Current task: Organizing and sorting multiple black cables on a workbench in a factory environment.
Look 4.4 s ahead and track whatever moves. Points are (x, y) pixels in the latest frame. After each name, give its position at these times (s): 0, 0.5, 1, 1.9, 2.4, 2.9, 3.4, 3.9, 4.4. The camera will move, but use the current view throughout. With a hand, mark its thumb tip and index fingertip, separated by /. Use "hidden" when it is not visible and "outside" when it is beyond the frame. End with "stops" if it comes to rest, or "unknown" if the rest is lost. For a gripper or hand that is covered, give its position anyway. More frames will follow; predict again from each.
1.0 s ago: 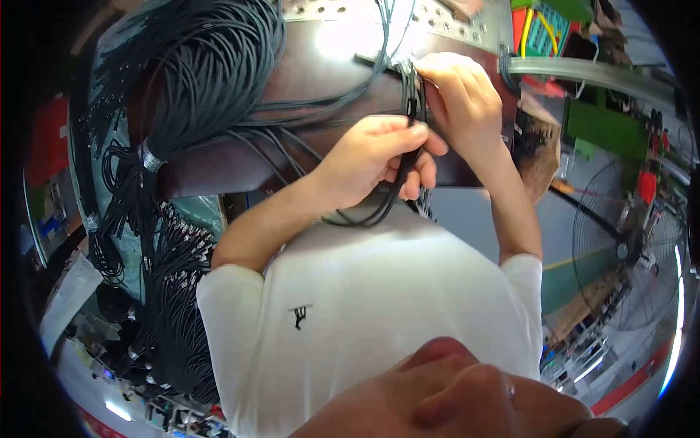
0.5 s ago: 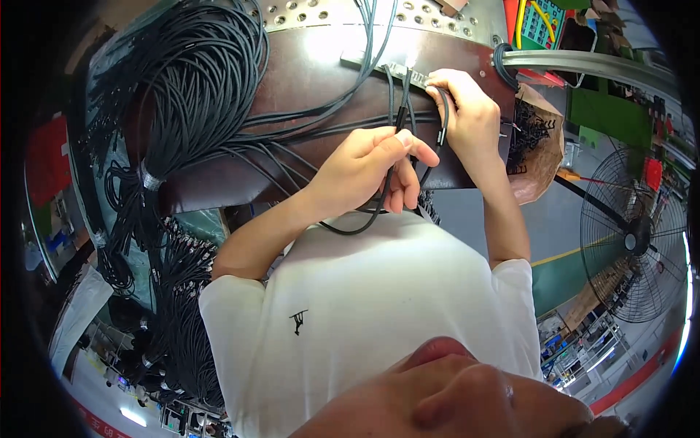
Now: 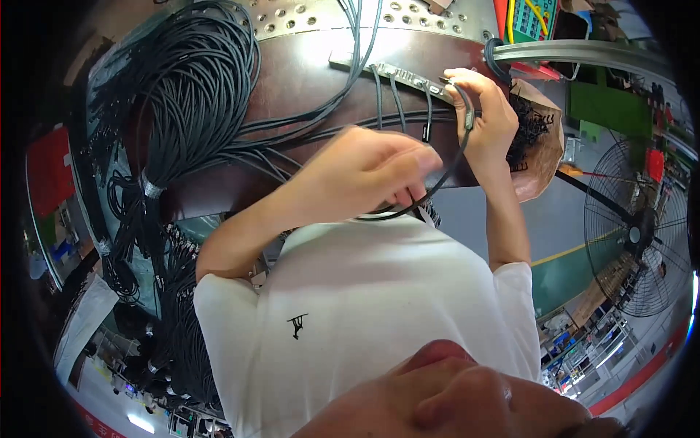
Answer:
bunch of four black cables: (421, 148) (405, 164) (405, 164) (405, 164) (395, 148) (349, 74) (375, 65) stops
slotted metal fixture bar: (394, 74) (390, 74) (394, 76) (394, 76) (359, 30) hidden hidden hidden hidden
left hand: (418, 144)/(431, 165) (278, 23)/(308, 13) outside (102, 110)/(139, 91) (404, 113)/(423, 131) outside outside outside outside
right hand: (445, 92)/(449, 84) (449, 105)/(444, 96) (438, 13)/(436, 1) (392, 35)/(391, 8) (388, 36)/(381, 20) outside outside outside outside

